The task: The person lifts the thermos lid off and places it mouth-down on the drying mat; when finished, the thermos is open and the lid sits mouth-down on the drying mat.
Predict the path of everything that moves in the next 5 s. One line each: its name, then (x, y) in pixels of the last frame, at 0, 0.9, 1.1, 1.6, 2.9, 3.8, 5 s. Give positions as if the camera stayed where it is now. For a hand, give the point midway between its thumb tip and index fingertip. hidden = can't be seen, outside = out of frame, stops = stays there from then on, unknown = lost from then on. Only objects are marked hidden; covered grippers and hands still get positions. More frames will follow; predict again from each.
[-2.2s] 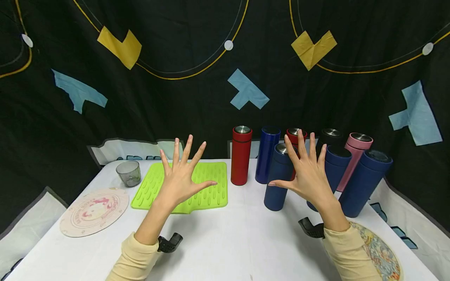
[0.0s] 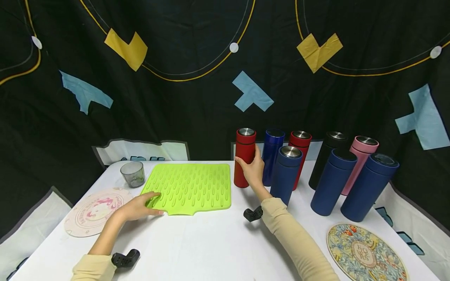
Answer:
red thermos body: (243, 164) (240, 172) (242, 177) (244, 186) (251, 187) (252, 191) (256, 187)
red thermos lid with steel top: (246, 135) (229, 150) (222, 160) (214, 180) (213, 175) (214, 181) (215, 176)
right hand: (238, 150) (231, 164) (229, 172) (227, 183) (231, 185) (233, 189) (234, 187)

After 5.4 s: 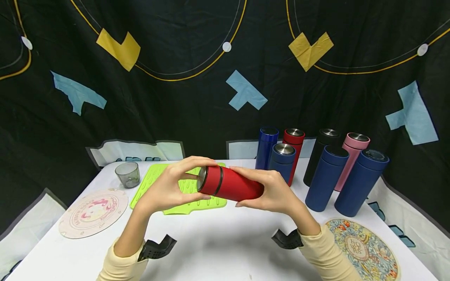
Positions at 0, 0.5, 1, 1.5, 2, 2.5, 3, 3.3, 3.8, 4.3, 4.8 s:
red thermos body: (249, 187) (249, 187) (248, 184) (247, 180) (241, 185) (237, 179) (234, 172) (235, 171) (233, 165) (234, 158) (234, 154)
red thermos lid with steel top: (209, 180) (208, 180) (206, 174) (199, 164) (186, 164) (168, 167) (159, 166) (158, 168) (159, 170) stops
left hand: (207, 180) (207, 179) (203, 174) (194, 163) (182, 164) (165, 166) (156, 165) (155, 166) (155, 168) (154, 169) (161, 188)
right hand: (229, 187) (228, 187) (228, 184) (229, 180) (226, 178) (225, 170) (225, 162) (225, 162) (226, 155) (228, 147) (228, 144)

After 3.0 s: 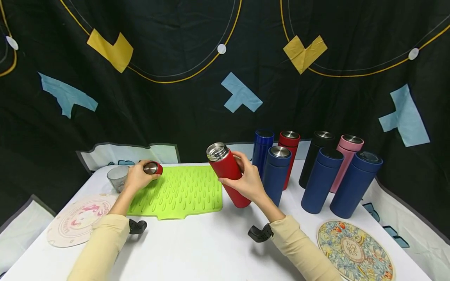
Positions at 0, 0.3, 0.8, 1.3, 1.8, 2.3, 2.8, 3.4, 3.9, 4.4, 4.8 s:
red thermos body: (230, 175) (230, 174) (228, 168) (229, 161) (228, 157) (230, 155) stops
left hand: (150, 168) (148, 170) (149, 171) (147, 172) (155, 192) (156, 203) (157, 207) (157, 208) (157, 208) (157, 209) (163, 201)
right hand: (221, 166) (221, 165) (221, 158) (224, 150) (224, 146) (225, 144) (228, 146) (229, 160) (247, 186) (278, 183) (276, 174)

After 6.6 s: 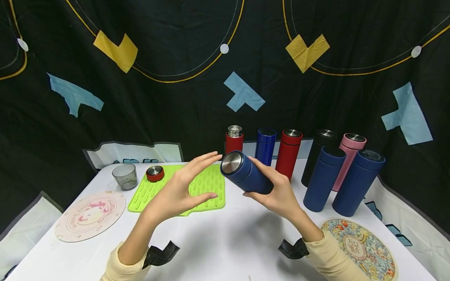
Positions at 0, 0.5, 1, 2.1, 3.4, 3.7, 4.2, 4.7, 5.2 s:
matte navy thermos body: (255, 179) (247, 195) (256, 197) (251, 194) (254, 190) (253, 191) (255, 189) (255, 198) (255, 192)
navy thermos lid with steel top: (234, 165) (219, 191) (218, 190) (215, 183) (215, 182) (215, 185) (215, 182) (216, 188) (216, 183)
left hand: (213, 178) (219, 193) (217, 193) (215, 183) (214, 182) (213, 186) (213, 181) (215, 188) (215, 184)
right hand: (243, 176) (232, 193) stops

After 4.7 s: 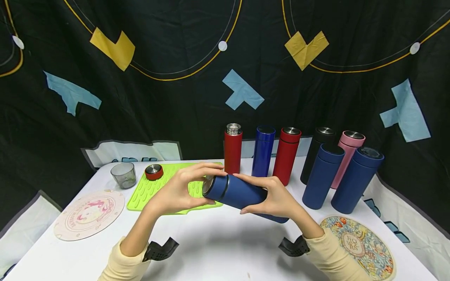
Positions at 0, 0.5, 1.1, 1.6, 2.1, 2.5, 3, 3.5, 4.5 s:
matte navy thermos body: (253, 197) (253, 191) (254, 196) (253, 186) (249, 185) (247, 179) (240, 173) (236, 167) (233, 163)
navy thermos lid with steel top: (214, 187) (214, 182) (215, 185) (209, 174) (200, 168) (190, 168) (176, 167) (174, 170) (174, 170)
left hand: (214, 186) (214, 182) (215, 186) (209, 174) (199, 170) (188, 167) (175, 166) (172, 168) (172, 169)
right hand: (233, 192) (233, 191) (234, 192) (234, 187) (237, 182) (235, 176) (229, 169) (225, 162) (229, 153)

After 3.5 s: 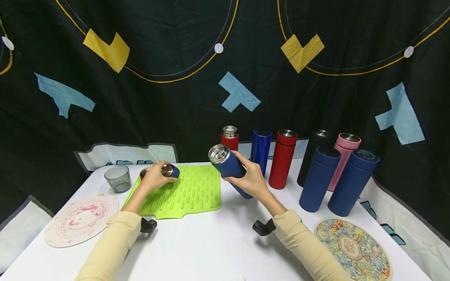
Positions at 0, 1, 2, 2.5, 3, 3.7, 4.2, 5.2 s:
glossy royal blue thermos: (259, 155) (259, 155) (259, 155) (259, 155) (258, 157) (259, 158) (259, 163) (243, 175)
left hand: (168, 171) (168, 171) (167, 171) (169, 177) (164, 196) (164, 207) (171, 203) (205, 175)
right hand: (222, 164) (226, 155) (242, 157) (256, 150) (256, 153) (255, 154) (256, 158) (240, 174)

